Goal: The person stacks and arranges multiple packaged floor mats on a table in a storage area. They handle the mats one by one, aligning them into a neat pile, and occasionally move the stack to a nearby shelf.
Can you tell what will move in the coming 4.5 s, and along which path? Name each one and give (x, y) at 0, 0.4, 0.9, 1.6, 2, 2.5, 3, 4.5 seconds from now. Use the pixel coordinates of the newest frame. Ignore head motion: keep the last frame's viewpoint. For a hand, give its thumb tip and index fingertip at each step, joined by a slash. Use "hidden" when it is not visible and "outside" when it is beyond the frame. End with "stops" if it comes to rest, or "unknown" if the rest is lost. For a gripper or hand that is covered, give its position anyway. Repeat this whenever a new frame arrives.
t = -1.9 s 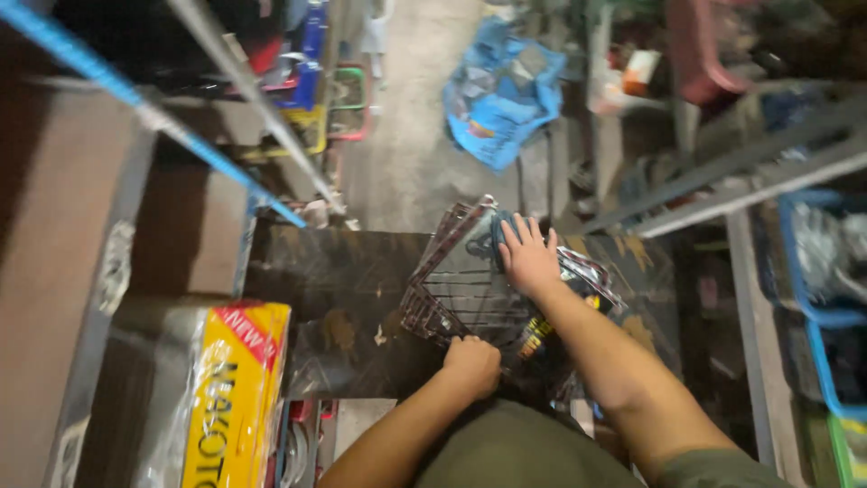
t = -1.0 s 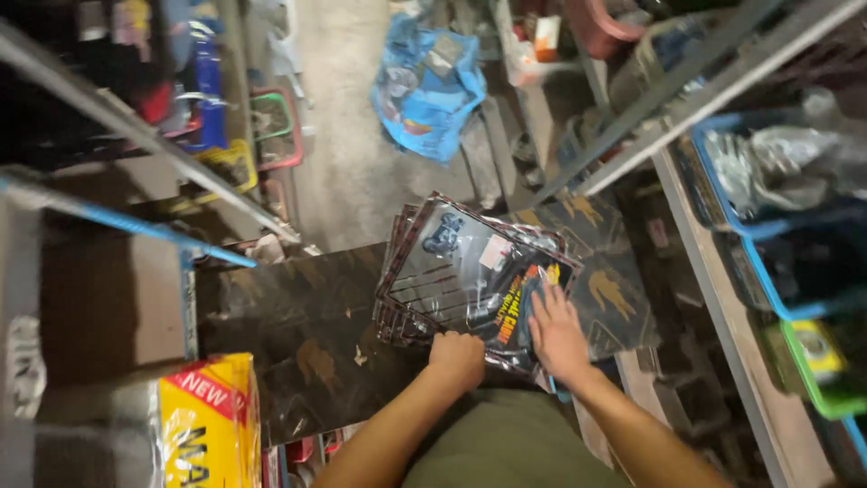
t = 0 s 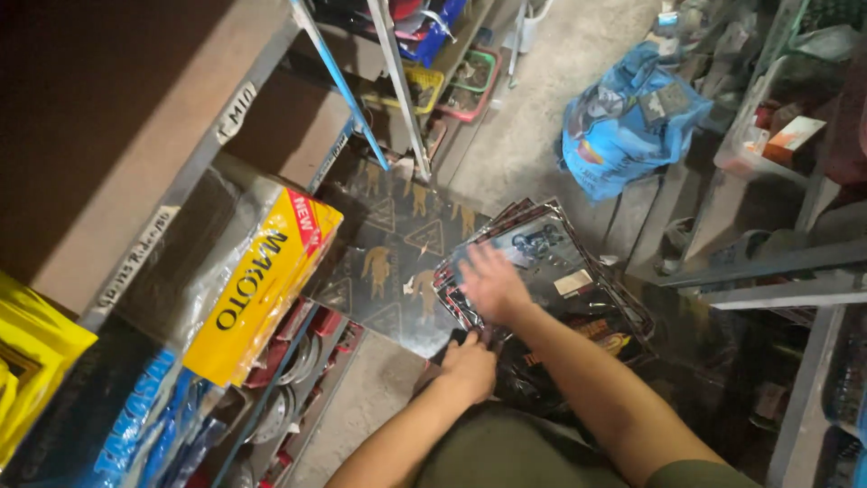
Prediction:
blue-grey wiping cloth: (474, 262) (490, 263) (533, 220) (536, 339) (563, 381) (550, 285) (535, 220) (536, 391)
black plastic package with motorcycle print: (545, 289) (551, 298) (524, 286) (548, 289) (549, 296) (555, 297) (551, 294) (544, 301)
left hand: (491, 368)/(498, 342) (501, 379)/(504, 350) (474, 362)/(484, 335) (510, 344)/(527, 327) (504, 352)/(517, 330) (500, 354)/(512, 336) (515, 360)/(515, 338) (490, 375)/(513, 337)
right hand: (463, 287)/(463, 262) (484, 282)/(479, 258) (521, 222)/(534, 206) (517, 354)/(534, 335) (539, 392)/(562, 372) (532, 298)/(541, 272) (523, 231)/(527, 209) (515, 395)/(545, 388)

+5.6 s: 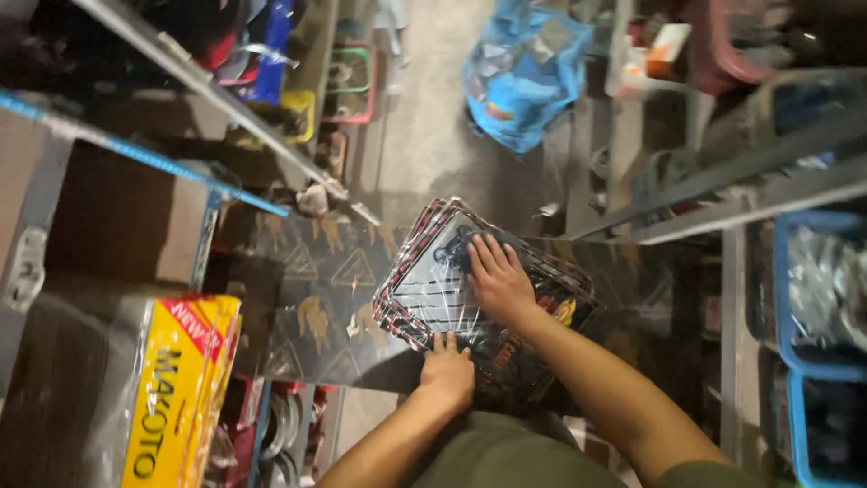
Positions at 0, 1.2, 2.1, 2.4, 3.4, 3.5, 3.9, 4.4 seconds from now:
blue-grey wiping cloth: (484, 256) (447, 258) (472, 363) (496, 363) (389, 316) (397, 300) (447, 245) (526, 293)
black plastic package with motorcycle print: (490, 293) (485, 308) (477, 309) (483, 306) (480, 309) stops
left hand: (465, 375)/(464, 351) (441, 392)/(443, 367) (431, 369)/(434, 358) (436, 366)/(436, 361) (450, 405)/(449, 356) (447, 408)/(449, 358) (439, 397)/(446, 355) (434, 377)/(446, 346)
right hand: (469, 276)/(473, 244) (431, 281)/(425, 253) (450, 377)/(457, 350) (474, 376)/(479, 348) (388, 341)/(376, 332) (399, 330)/(382, 314) (432, 258)/(437, 230) (497, 297)/(513, 272)

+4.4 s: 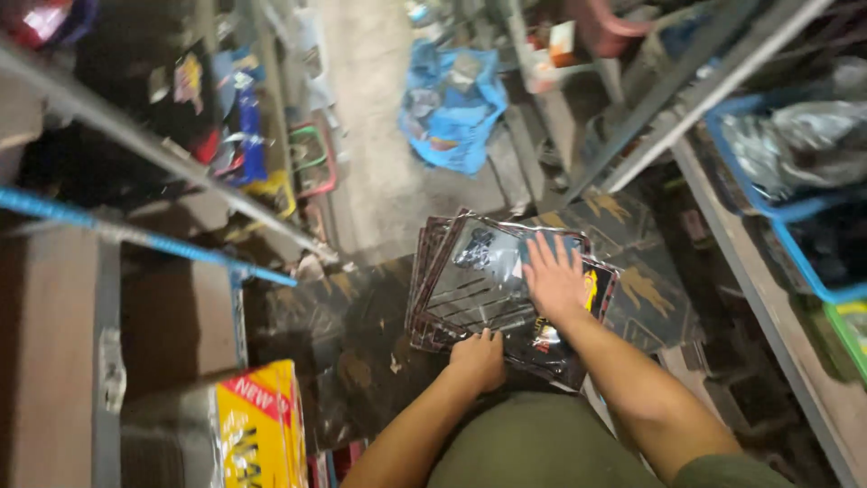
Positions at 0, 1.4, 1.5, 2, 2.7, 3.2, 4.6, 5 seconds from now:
blue-grey wiping cloth: (549, 255) (458, 282) (457, 286) (528, 261) (443, 307) (576, 271) (500, 249) (442, 311)
left hand: (496, 367)/(494, 337) (521, 358)/(510, 321) (520, 359)/(509, 328) (531, 369)/(508, 335) (513, 381)/(499, 363) (495, 354)/(493, 333) (533, 370)/(516, 329) (537, 375)/(516, 341)
right hand: (526, 268)/(530, 243) (460, 302)/(447, 280) (460, 307)/(443, 288) (519, 279)/(509, 258) (450, 332)/(431, 319) (559, 287)/(567, 262) (499, 268)/(488, 242) (452, 336)/(431, 320)

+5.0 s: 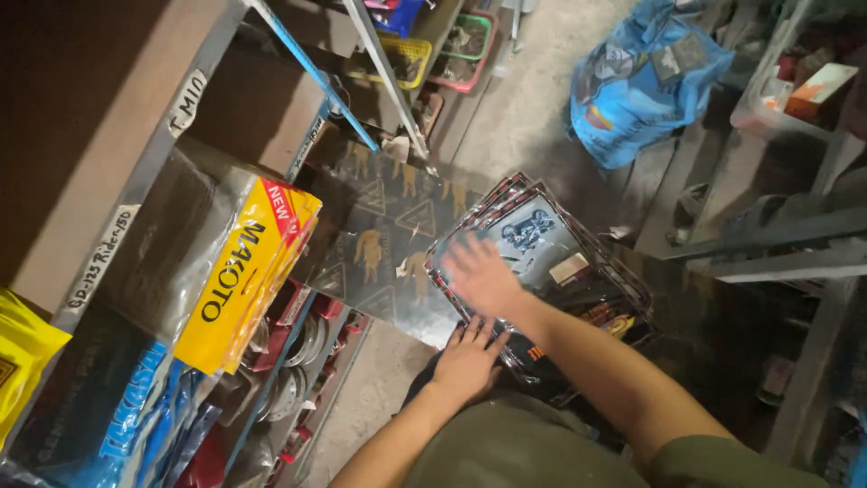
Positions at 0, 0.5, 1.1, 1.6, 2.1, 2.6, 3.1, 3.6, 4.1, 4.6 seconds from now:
blue-grey wiping cloth: (459, 258) (542, 205) (533, 254) (509, 330) (600, 316) (502, 247) (458, 236) (514, 205) (482, 285) (526, 252)
black plastic package with motorcycle print: (545, 285) (531, 284) (526, 279) (535, 281) (531, 287) (544, 274) (538, 271) (527, 276) stops
left hand: (498, 368)/(503, 329) (482, 364)/(491, 325) (467, 292)/(475, 269) (482, 311)/(488, 268) (487, 318)/(489, 272) (494, 345)/(486, 298) (502, 367)/(499, 323) (482, 349)/(483, 316) (448, 308)/(461, 282) (441, 317)/(460, 288)
right hand: (452, 283)/(445, 257) (525, 210)/(536, 186) (517, 272)/(510, 247) (483, 342)/(499, 316) (579, 321)/(609, 310) (491, 272)/(482, 242) (457, 257)/(450, 237) (510, 214)/(511, 189) (469, 307)/(465, 282) (501, 281)/(514, 242)

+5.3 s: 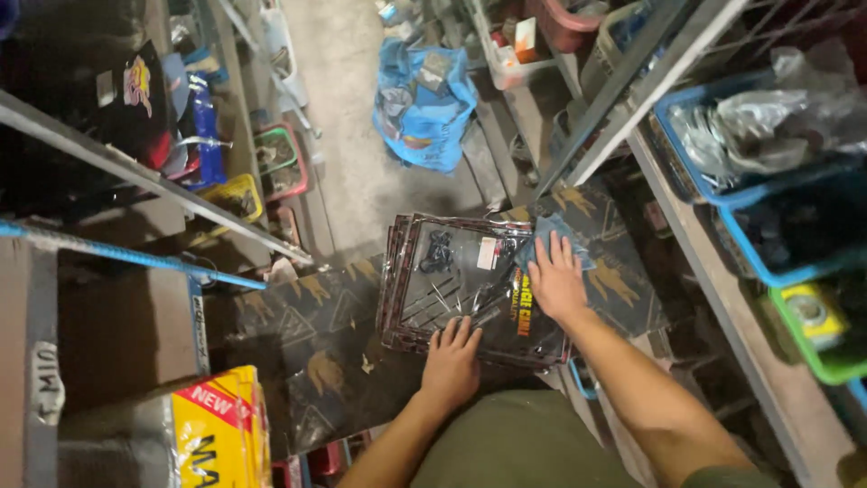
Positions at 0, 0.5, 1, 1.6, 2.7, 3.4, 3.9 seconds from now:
blue-grey wiping cloth: (555, 245) (457, 257) (402, 315) (434, 293) (522, 309) (557, 299) (514, 220)
left hand: (474, 361)/(475, 329) (490, 355)/(481, 331) (506, 375)/(494, 344) (476, 357)/(474, 361) (454, 361)/(461, 325) (472, 341)/(466, 315) (485, 331)/(466, 320)
right hand: (531, 266)/(541, 239) (460, 290)/(444, 270) (415, 344)/(393, 334) (443, 322)/(421, 302) (506, 333)/(508, 309) (540, 323)/(558, 299) (502, 246)/(500, 220)

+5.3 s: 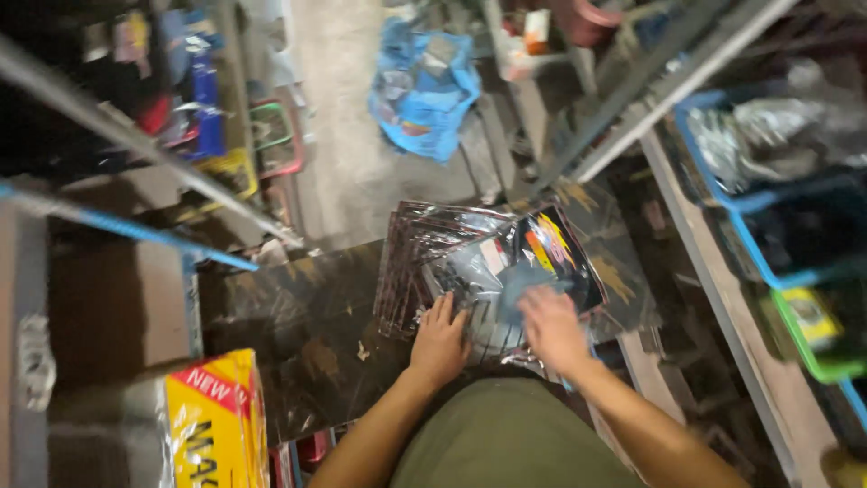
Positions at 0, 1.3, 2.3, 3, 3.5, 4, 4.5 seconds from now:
blue-grey wiping cloth: (528, 290) (525, 244) (460, 236) (508, 317) (539, 251) (424, 302) (443, 328)
black plastic package with motorcycle print: (515, 281) (510, 293) (491, 299) (503, 287) (497, 294) (480, 294) (470, 273)
left hand: (465, 343)/(464, 312) (508, 345)/(482, 312) (485, 385)/(462, 341) (476, 363)/(463, 321) (480, 369)/(462, 330) (488, 372)/(475, 370) (463, 345)/(461, 357)
right hand: (525, 319)/(516, 301) (532, 259)/(520, 231) (464, 251)/(459, 248) (512, 344)/(502, 319) (536, 267)/(529, 248) (422, 314)/(426, 312) (455, 347)/(430, 330)

